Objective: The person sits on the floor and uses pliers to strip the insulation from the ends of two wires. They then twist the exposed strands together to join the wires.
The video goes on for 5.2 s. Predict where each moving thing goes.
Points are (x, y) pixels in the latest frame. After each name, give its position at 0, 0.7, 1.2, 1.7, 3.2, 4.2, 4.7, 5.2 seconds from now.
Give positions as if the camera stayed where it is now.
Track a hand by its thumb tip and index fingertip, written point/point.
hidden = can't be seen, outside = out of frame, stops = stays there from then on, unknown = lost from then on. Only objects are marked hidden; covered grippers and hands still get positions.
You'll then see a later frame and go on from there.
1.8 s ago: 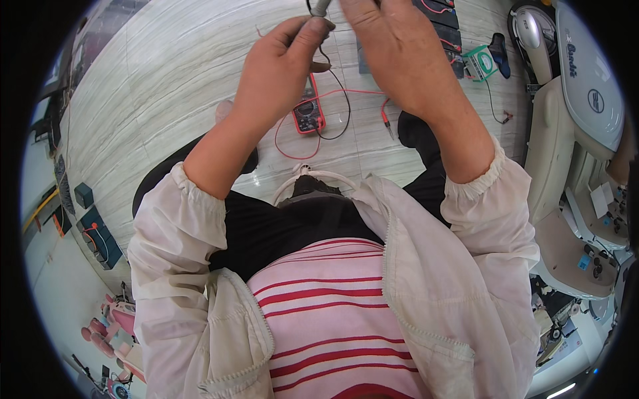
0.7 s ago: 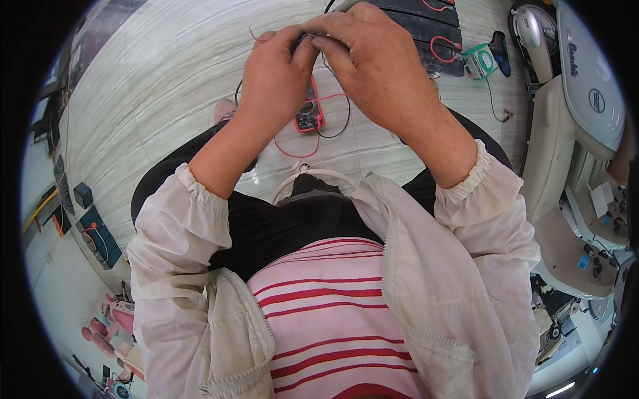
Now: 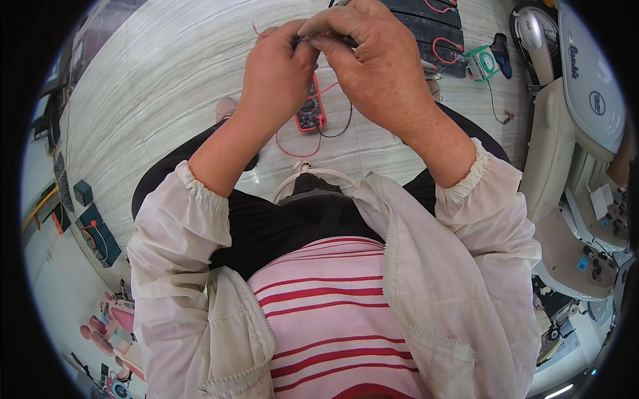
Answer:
black socket connector with short wires: (299, 39) (295, 40) (297, 40) (297, 41) (310, 29) (336, 47) (353, 47) (346, 40)
grey multimeter probe with black lead: (342, 3) (341, 2) (342, 4) hidden (340, 3) outside outside outside
red-tipped multimeter probe with red lead: hidden hidden hidden hidden (382, 10) (414, 38) (403, 36) hidden
left hand: (313, 41)/(319, 31) (311, 40)/(320, 30) (310, 44)/(317, 33) (311, 43)/(321, 34) (335, 30)/(330, 29) (351, 58)/(356, 43) (344, 41)/(357, 47) (343, 37)/(348, 36)

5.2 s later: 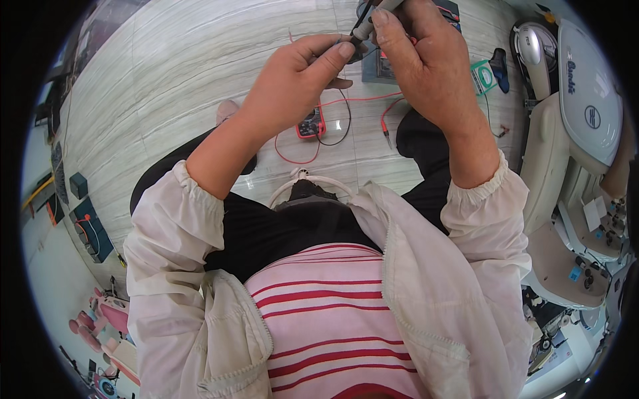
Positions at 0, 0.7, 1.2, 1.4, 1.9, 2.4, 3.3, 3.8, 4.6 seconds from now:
black socket connector with short wires: (353, 52) (349, 51) (338, 50) (330, 55) (326, 54) (321, 53) (328, 61) (328, 52) (337, 68)
grey multimeter probe with black lead: (381, 10) (379, 9) (374, 10) (373, 12) (280, 33) (245, 46) (261, 45) (241, 24) (353, 13)
red-tipped multimeter probe with red lead: hidden hidden hidden hidden hidden hidden (370, 61) (375, 50) (381, 32)
left hand: (352, 48)/(355, 48) (344, 50)/(352, 49) (345, 53)/(348, 48) (355, 63)/(350, 53) (329, 67)/(336, 49) (330, 52)/(345, 44) (342, 63)/(353, 60) (333, 55)/(346, 54) (353, 81)/(350, 68)
right hand: (383, 37)/(383, 25) (377, 44)/(376, 30) (369, 52)/(368, 31) (365, 59)/(365, 40) (322, 66)/(332, 40) (363, 47)/(358, 28) (353, 61)/(343, 47) (356, 68)/(344, 57) (352, 53)/(366, 55)

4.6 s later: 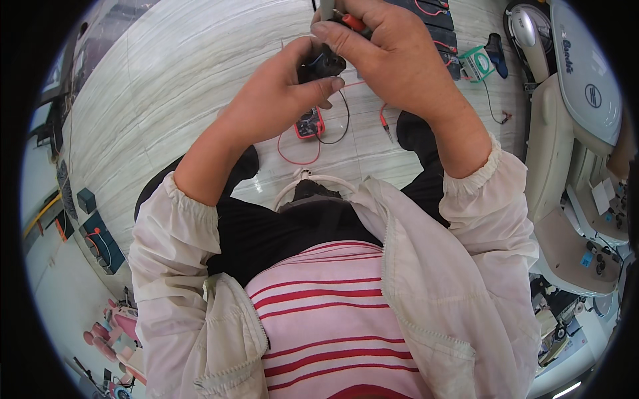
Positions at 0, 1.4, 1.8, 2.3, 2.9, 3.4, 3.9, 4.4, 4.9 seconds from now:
black socket connector with short wires: (321, 66) (326, 72) (322, 66) (332, 70) (326, 54) (330, 62) (332, 74) (333, 86) (335, 98)
grey multimeter probe with black lead: (326, 9) (310, 15) (319, 13) (351, 13) (365, 5) (354, 10) (328, 9) (351, 19) (388, 23)
red-tipped multimeter probe with red lead: (357, 25) (351, 37) (365, 36) (383, 34) (405, 33) (396, 29) (368, 34) (358, 46) (348, 60)
left hand: (338, 77)/(335, 64) (326, 55)/(339, 67) (320, 48)/(334, 58) (339, 76)/(344, 74) (333, 72)/(334, 47) (327, 51)/(338, 53) (323, 46)/(324, 66) (334, 59)/(339, 75) (341, 82)/(342, 97)
right hand: (330, 49)/(346, 50) (329, 56)/(343, 53) (358, 47)/(356, 43) (344, 35)/(340, 40) (355, 36)/(361, 28) (351, 32)/(352, 36) (337, 52)/(340, 45) (371, 51)/(361, 40) (360, 64)/(336, 52)

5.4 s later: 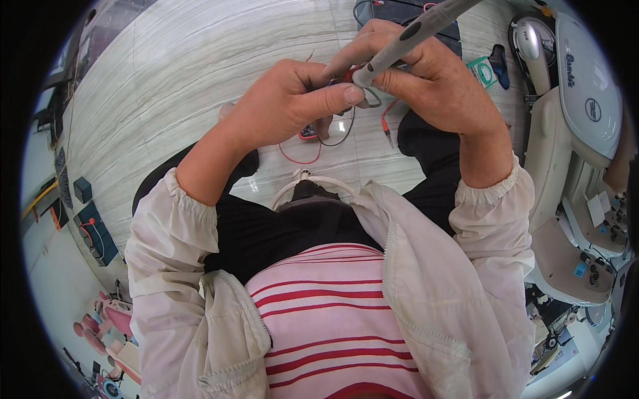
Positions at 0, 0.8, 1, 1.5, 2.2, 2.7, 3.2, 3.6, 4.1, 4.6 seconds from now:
black socket connector with short wires: (338, 92) (327, 79) (325, 78) (325, 77) (323, 76) (325, 79) (325, 79) (325, 80) (320, 73) (327, 73)
grey multimeter probe with black lead: (409, 36) (338, 26) (336, 25) (335, 24) (331, 23) (335, 26) (336, 26) (335, 25) (329, 19) (375, 17)
red-tipped multimeter probe with red lead: (352, 76) hidden hidden hidden hidden hidden hidden hidden (373, 29) (384, 36)
left hand: (355, 94)/(355, 104) (335, 55)/(341, 74) (329, 54)/(336, 74) (331, 52)/(338, 76) (322, 50)/(332, 74) (328, 50)/(339, 71) (329, 51)/(337, 74) (326, 53)/(334, 75) (329, 51)/(336, 75) (333, 53)/(339, 72)
right hand: (370, 75)/(340, 67) (356, 71)/(346, 63) (354, 69)/(344, 61) (353, 62)/(343, 52) (346, 69)/(332, 57) (348, 70)/(333, 59) (348, 67)/(335, 59) (349, 69)/(336, 61) (351, 56)/(341, 35) (352, 36)/(352, 28)

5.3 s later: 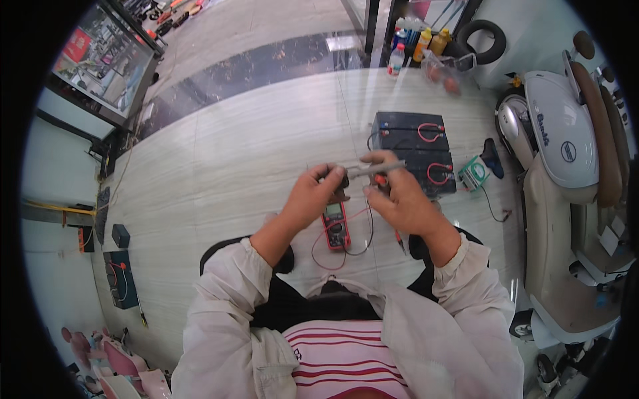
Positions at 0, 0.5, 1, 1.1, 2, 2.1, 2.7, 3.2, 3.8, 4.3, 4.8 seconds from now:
black socket connector with short wires: (338, 183) (350, 193) (352, 202) (353, 202) (341, 190) (339, 186) (343, 187) (350, 208) (348, 200) (347, 198) (349, 203)
grey multimeter probe with black lead: (374, 170) (395, 203) (404, 222) (404, 220) (391, 185) (387, 173) (385, 158) (407, 198) (405, 191) (404, 189) (406, 196)
red-tipped multimeter probe with red lead: (381, 184) (362, 175) (371, 188) (375, 188) (373, 173) (375, 178) (379, 178) (361, 190) (359, 187) stops
left hand: (340, 170)/(346, 176) (353, 184)/(356, 186) (357, 200)/(360, 196) (356, 198)/(360, 194) (341, 178)/(348, 180) (336, 174)/(344, 178) (341, 182)/(346, 179) (354, 206)/(356, 200) stops
right hand: (371, 190)/(365, 167) (368, 183)/(354, 163) (364, 193)/(348, 183) (364, 192)/(348, 185) (358, 191)/(350, 168) (355, 194)/(348, 177) (362, 175)/(351, 173) (354, 194)/(349, 185) (357, 190)/(348, 185) (358, 188)/(348, 183) (358, 187)/(348, 175)

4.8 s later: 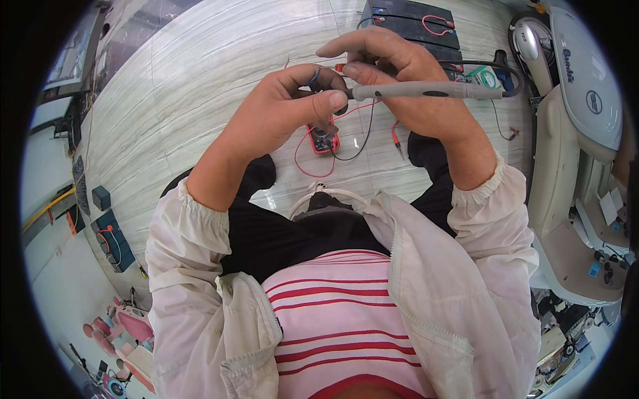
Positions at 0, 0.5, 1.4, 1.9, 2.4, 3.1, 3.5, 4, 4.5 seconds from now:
black socket connector with short wires: (334, 97) (333, 95) (333, 98) (332, 94) (332, 95) (330, 89) (333, 91) (344, 103) (350, 107)
grey multimeter probe with black lead: (424, 90) (426, 95) (420, 83) (424, 91) (419, 79) (410, 50) (429, 63) (418, 89) (385, 121)
red-tipped multimeter probe with red lead: (347, 68) (348, 69) (346, 64) (344, 70) (341, 64) (375, 54) (384, 65) (400, 66) (377, 100)
left hand: (339, 98)/(344, 90) (340, 101)/(346, 93) (336, 97)/(343, 89) (345, 102)/(346, 93) (338, 94)/(342, 89) (324, 79)/(335, 76) (348, 106)/(347, 80) (351, 110)/(357, 93) (347, 114)/(354, 101)
right hand: (350, 71)/(332, 55) (345, 73)/(335, 66) (344, 69)/(328, 55) (341, 75)/(331, 67) (344, 71)/(332, 55) (350, 79)/(343, 73) (356, 74)/(358, 73) (375, 76)/(368, 65) (359, 117)/(356, 97)

